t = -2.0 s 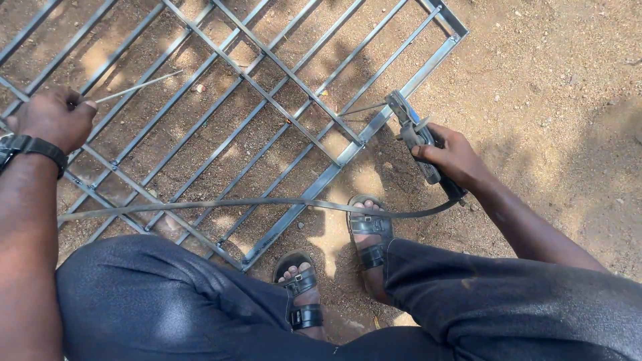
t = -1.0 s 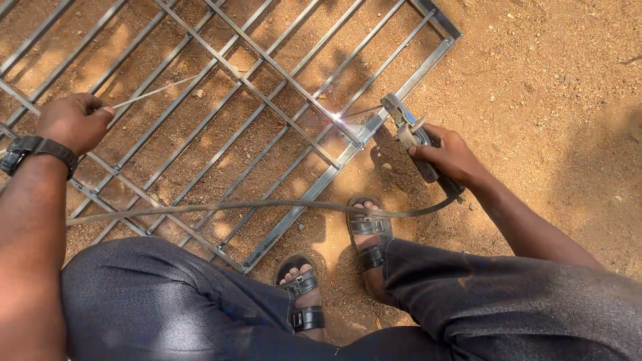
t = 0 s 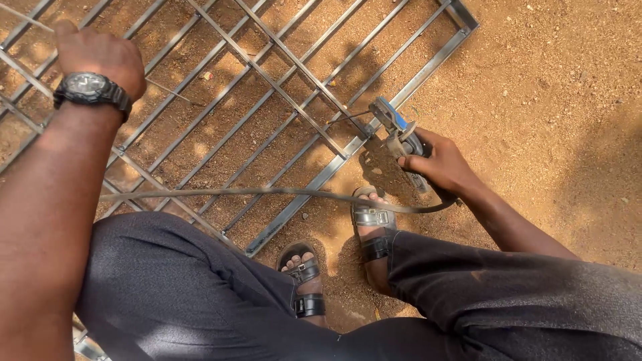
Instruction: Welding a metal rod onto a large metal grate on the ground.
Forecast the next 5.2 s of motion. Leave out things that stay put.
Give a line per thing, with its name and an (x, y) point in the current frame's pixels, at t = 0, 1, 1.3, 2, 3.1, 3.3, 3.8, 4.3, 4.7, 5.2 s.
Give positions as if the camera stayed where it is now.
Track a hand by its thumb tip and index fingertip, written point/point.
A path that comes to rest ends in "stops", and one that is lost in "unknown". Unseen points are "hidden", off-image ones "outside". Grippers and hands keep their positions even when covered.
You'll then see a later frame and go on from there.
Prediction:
welding electrode holder with cable: (406, 145) (399, 147) (398, 147) (397, 145) (370, 88) (371, 90) (367, 91) (367, 92) (369, 97) (369, 102)
long thin welding electrode rod: (95, 52) (115, 53) (113, 51) (107, 41) (120, 52) (115, 51) (114, 51) (115, 53) (106, 53) (107, 55)
left hand: (127, 65)/(115, 66) (143, 57)/(134, 67) (141, 60)/(127, 74) (143, 66)/(124, 72) (152, 74)/(144, 86) (144, 86)/(132, 88) (149, 76)/(137, 87) (148, 79)/(134, 90) (146, 76)/(138, 87) (145, 78)/(131, 90)
right hand: (404, 163)/(402, 136) (397, 165)/(402, 136) (395, 167)/(398, 152) (395, 163)/(393, 143) (363, 102)/(366, 95) (362, 104)/(367, 93) (355, 117)/(365, 87) (356, 114)/(376, 81) (362, 105)/(365, 94) (365, 106)/(368, 97)

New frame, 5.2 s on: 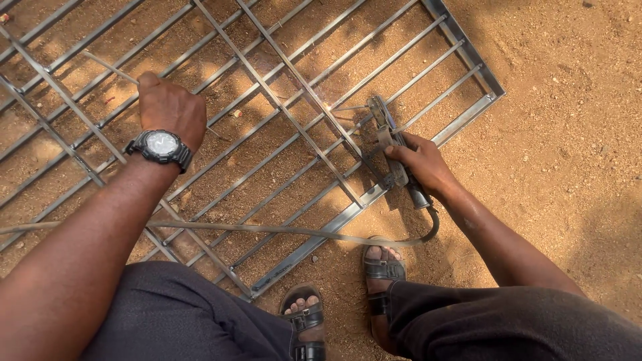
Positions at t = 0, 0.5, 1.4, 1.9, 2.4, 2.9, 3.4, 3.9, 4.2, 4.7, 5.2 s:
welding electrode holder with cable: (394, 148) (382, 147) (368, 154) (368, 154) (370, 155) (367, 151) (345, 80) (330, 82) (347, 97) (341, 89) (338, 93)
long thin welding electrode rod: (155, 94) (156, 91) (155, 92) (150, 93) (146, 96) (143, 96) (162, 114) (141, 123) (144, 126) (138, 126) (137, 127)
left hand: (186, 115)/(173, 126) (186, 112)/(175, 121) (185, 113)/(173, 123) (182, 114)/(173, 124) (180, 114)/(169, 124) (175, 116)/(164, 126) (188, 126)/(177, 132) (175, 131)/(166, 127) (171, 136)/(166, 139) (175, 132)/(167, 134) (169, 135)/(160, 140)
right hand: (390, 154)/(393, 142) (375, 162)/(383, 142) (361, 174)/(369, 153) (362, 171)/(367, 153) (364, 169)/(369, 151) (363, 172)/(372, 150) (336, 89)/(337, 89) (321, 115)/(340, 72) (346, 88)/(340, 95) (333, 106)/(339, 89) (327, 105)/(336, 89)

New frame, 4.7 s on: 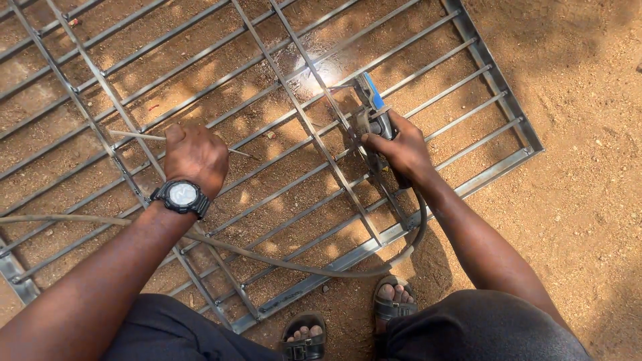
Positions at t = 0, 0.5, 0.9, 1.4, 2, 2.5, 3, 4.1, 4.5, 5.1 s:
welding electrode holder with cable: (377, 122) (373, 125) (374, 131) (373, 132) (373, 129) (343, 135) (345, 133) (345, 138) (350, 141) (368, 69)
long thin welding electrode rod: (181, 142) (180, 143) (181, 143) (179, 144) (182, 145) (186, 146) (174, 150) (181, 146) (158, 174) (220, 153)
left hand: (213, 151)/(206, 151) (207, 152)/(198, 156) (210, 147)/(203, 153) (206, 153)/(198, 155) (211, 152)/(199, 149) (213, 156)/(203, 156) (206, 144)/(200, 154) (210, 149)/(202, 155) (189, 177)/(181, 182) (237, 156)/(220, 155)
right hand: (367, 140)/(376, 121) (361, 136)/(373, 120) (369, 133)/(371, 130) (369, 133)/(366, 134) (357, 142)/(362, 136) (332, 151)/(335, 138) (337, 145)/(349, 131) (336, 145)/(338, 145) (337, 148)/(338, 147) (358, 42)/(357, 60)

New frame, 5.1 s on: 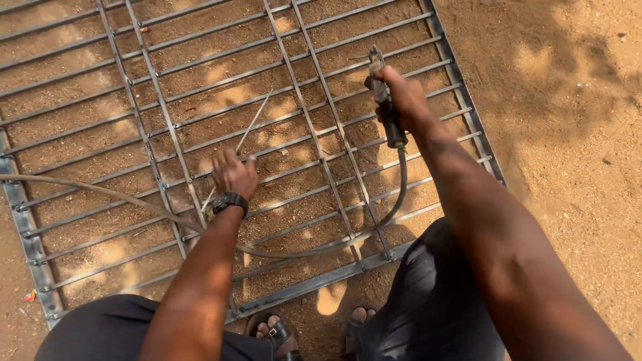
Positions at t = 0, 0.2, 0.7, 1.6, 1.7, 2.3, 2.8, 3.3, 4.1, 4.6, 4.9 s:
welding electrode holder with cable: (384, 98) (368, 103) (357, 98) (355, 102) (355, 102) (355, 106) (355, 106) (332, 101) (326, 104) stops
long thin welding electrode rod: (239, 148) (243, 130) stops
left hand: (250, 158)/(235, 154) (261, 137)/(245, 140) (263, 140)/(242, 140) (261, 139)/(244, 140) stops
right hand: (380, 74)/(376, 90) (364, 84)/(363, 101) (351, 89)/(349, 99) (346, 94)/(349, 100) (348, 94)/(350, 101) (348, 96)/(352, 99) (349, 97)/(347, 101) (321, 95)/(324, 104) (315, 103)/(321, 106) stops

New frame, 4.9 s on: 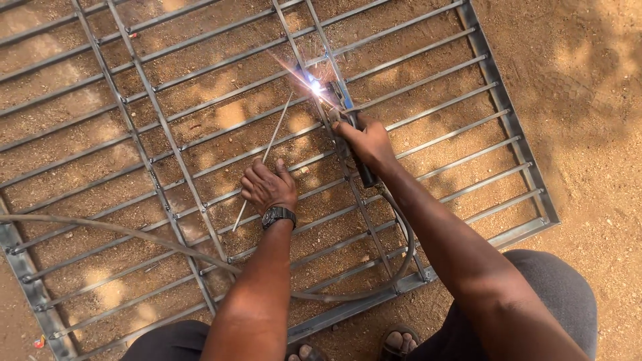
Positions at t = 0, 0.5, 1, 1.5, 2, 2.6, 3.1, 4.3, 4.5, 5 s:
welding electrode holder with cable: (350, 128) (349, 130) (363, 73) (347, 62) (348, 59) (347, 61) (347, 62) (317, 65) stops
right hand: (339, 129)/(341, 131) (337, 134)/(344, 130) (352, 63)/(352, 73) (336, 49)/(338, 60) (335, 48)/(338, 60) (335, 51)/(340, 64) (334, 50)/(340, 68) (301, 61)/(308, 68) stops

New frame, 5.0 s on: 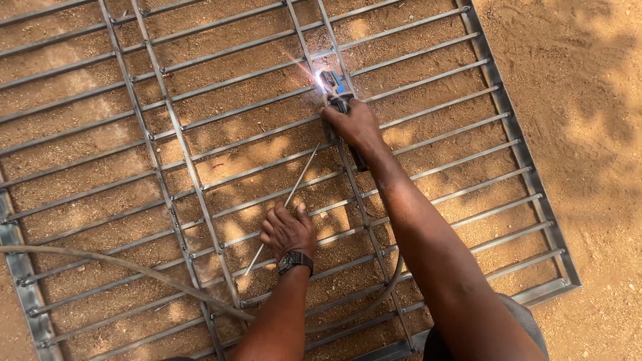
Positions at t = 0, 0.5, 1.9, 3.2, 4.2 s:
welding electrode holder with cable: (342, 114) (343, 115) (411, 159) (409, 167) (431, 166)
long thin welding electrode rod: (283, 209) (283, 209) (309, 170) (276, 173) (275, 153)
left hand: (299, 207)/(281, 203) (300, 207)/(281, 203) (325, 169)/(315, 172) (288, 161)/(285, 160) (258, 161)/(235, 169)
right hand: (328, 113)/(334, 117) (326, 113)/(331, 115) (410, 194)/(427, 171) (413, 205)/(420, 194) (447, 179)/(429, 173)

